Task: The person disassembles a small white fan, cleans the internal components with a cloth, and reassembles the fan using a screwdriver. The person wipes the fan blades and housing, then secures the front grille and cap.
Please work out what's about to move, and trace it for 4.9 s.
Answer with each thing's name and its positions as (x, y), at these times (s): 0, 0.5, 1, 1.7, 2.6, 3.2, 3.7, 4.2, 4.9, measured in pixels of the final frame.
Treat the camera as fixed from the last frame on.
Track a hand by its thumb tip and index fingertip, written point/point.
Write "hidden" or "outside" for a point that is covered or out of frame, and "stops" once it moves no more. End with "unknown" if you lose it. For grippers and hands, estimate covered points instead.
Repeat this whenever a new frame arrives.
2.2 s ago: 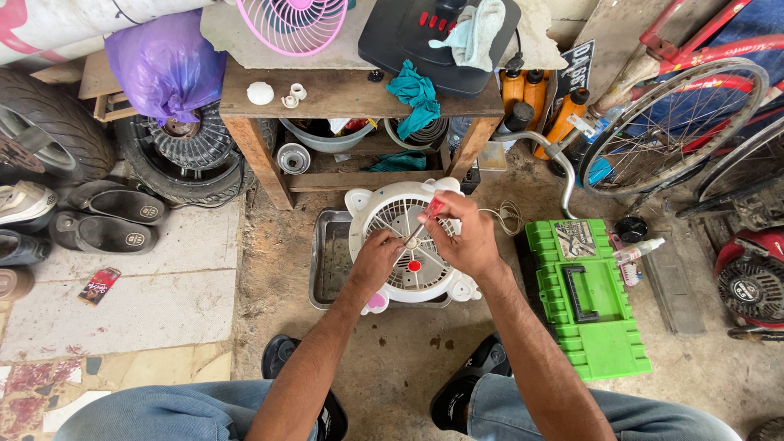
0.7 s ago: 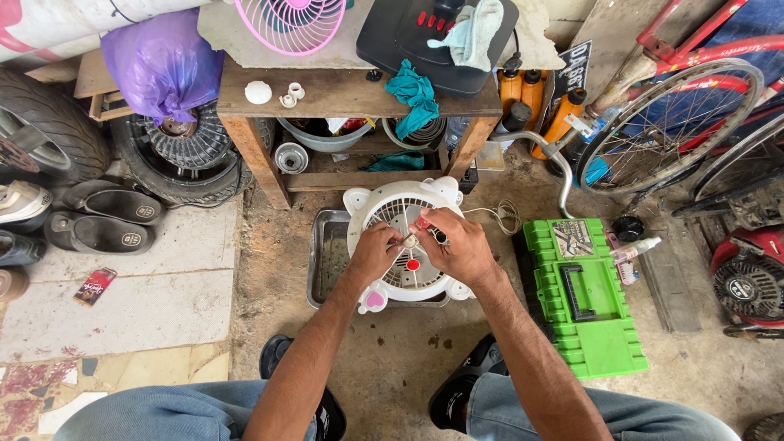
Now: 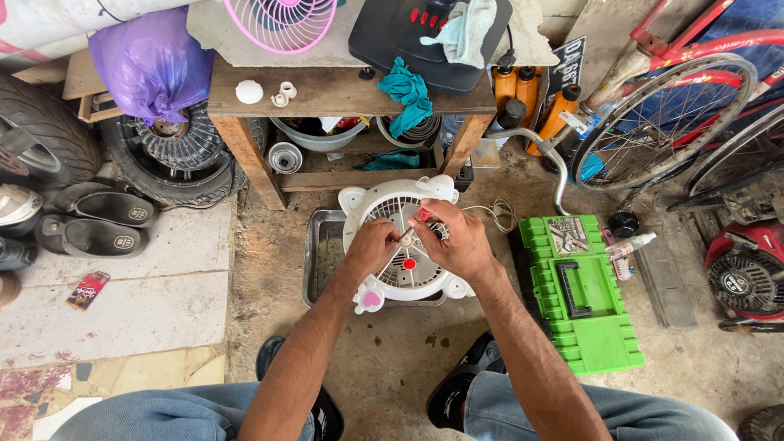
red-handled screwdriver: (414, 224) (430, 214) (434, 211) (423, 217) (410, 224) (394, 219) (404, 217) stops
right hand: (413, 225)/(428, 202) (434, 207)/(459, 184) (440, 203)/(466, 176) (426, 209)/(448, 183) (415, 222)/(427, 196) (396, 225)/(384, 203) (406, 218)/(402, 203) (409, 220)/(399, 201) (409, 216)/(396, 191)

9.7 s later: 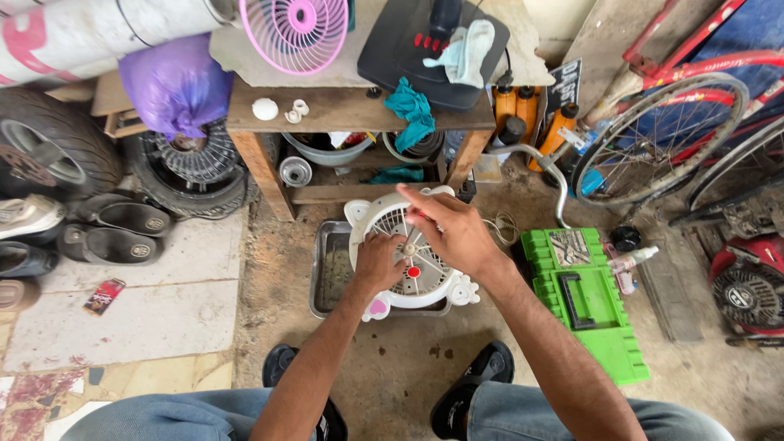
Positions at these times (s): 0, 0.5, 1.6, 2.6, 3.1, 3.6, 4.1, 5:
red-handled screwdriver: (407, 228) (430, 180) (341, 124) (383, 110) (480, 102) (539, 104) (426, 102) (402, 119)
left hand: (407, 263)/(405, 242) (344, 192)/(346, 186) (294, 130)/(296, 121) (320, 99)/(314, 109) (414, 173)/(395, 202) (407, 202)/(384, 221) (321, 147)/(310, 146) (317, 134)/(305, 127)
right hand: (410, 222)/(403, 187) (496, 172)/(492, 166) (352, 165)/(353, 174) (383, 163)/(383, 171) (425, 201)/(418, 191) (465, 203)/(461, 215) (395, 177)/(391, 191) (383, 174)/(379, 186)

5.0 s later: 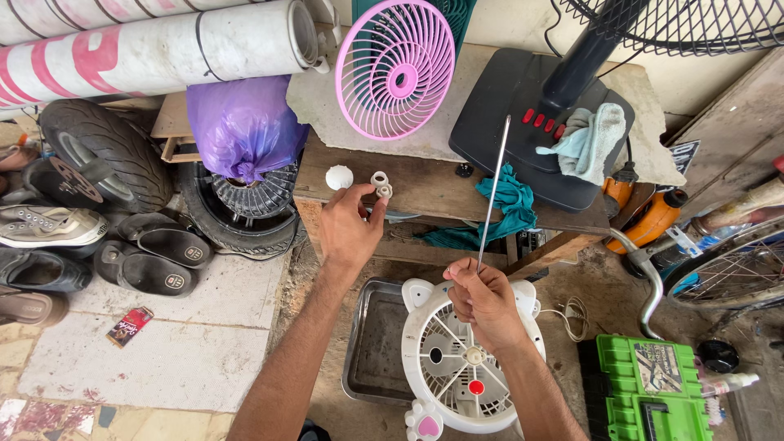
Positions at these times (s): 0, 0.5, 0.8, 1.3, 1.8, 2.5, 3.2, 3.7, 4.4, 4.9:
red-handled screwdriver: (490, 206) (489, 209) (502, 211) (556, 217) (583, 264) (569, 267) (458, 166) (448, 154) (468, 166) (450, 153)
small white plastic gear: (383, 191) (392, 194) (387, 193) (415, 245) (481, 312) (468, 353) (441, 224) (431, 194) (428, 200) (428, 200)
left hand: (383, 201)/(371, 191) (389, 202)/(385, 193) (384, 203)/(378, 194) (412, 247)/(411, 223) (474, 310)/(472, 301) (461, 349)/(458, 341) (435, 224)/(431, 212) (425, 198)/(423, 183) (412, 218)/(405, 205) (365, 171)/(348, 152)
right hand: (458, 268)/(450, 280) (460, 270)/(452, 280) (466, 273)/(458, 280) (522, 284)/(514, 290) (546, 327)/(542, 333) (539, 328)/(534, 333) (456, 221)/(459, 222) (449, 199)/(452, 196) (475, 200)/(479, 183) (459, 183)/(460, 168)

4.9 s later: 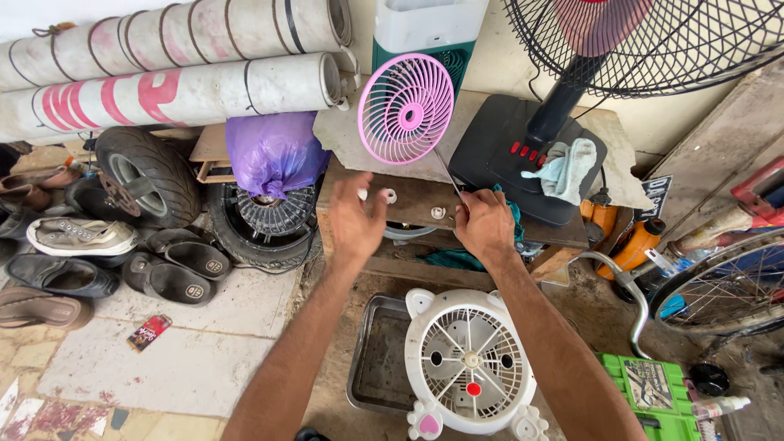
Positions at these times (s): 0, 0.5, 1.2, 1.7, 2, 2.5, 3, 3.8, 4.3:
pink round fan grille: (405, 109) (409, 116) (517, 182) (556, 315) (513, 322) (452, 311) (446, 297) (486, 330) (504, 366)
pale blue cloth: (565, 169) (565, 169) (565, 169) (565, 169) (565, 169) (565, 169) (556, 168) (563, 374) (548, 353)
left hand: (381, 195)/(368, 179) (370, 130)/(372, 131) (422, 158)/(432, 166) (498, 295)/(503, 274) (454, 317)/(463, 289) (407, 304)/(416, 288) (404, 297)/(412, 282) (437, 308)/(463, 295) (468, 343)/(486, 316)
right hand: (462, 208)/(462, 195) (463, 207)/(465, 192) (596, 303)/(574, 266) (620, 335)/(599, 313) (575, 328)/(551, 311) (532, 233)/(529, 232) (535, 189)/(570, 163) (513, 348)/(546, 303) (530, 326)/(548, 277)

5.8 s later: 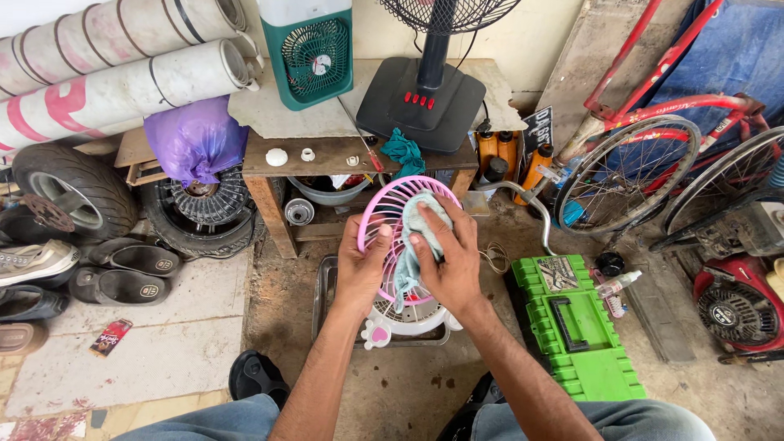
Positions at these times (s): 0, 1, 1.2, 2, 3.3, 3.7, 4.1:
pink round fan grille: (404, 240) (407, 225) (409, 224) (418, 250) (419, 225) (434, 275) (422, 241)
pale blue cloth: (423, 235) (422, 253) (428, 254) (446, 214) (474, 220) (473, 234) (469, 212)
left hand: (385, 228)/(385, 223) (392, 237)/(395, 221) (394, 239)/(395, 223) (398, 237)/(408, 230) (388, 236)/(395, 226) (411, 255)/(414, 242) (381, 227)/(397, 219)
right hand: (417, 240)/(425, 209) (419, 242)/(427, 221) (420, 236)/(420, 225) (429, 234)/(426, 208) (454, 217)/(465, 194) (459, 250)/(452, 218) (453, 217)/(459, 190)

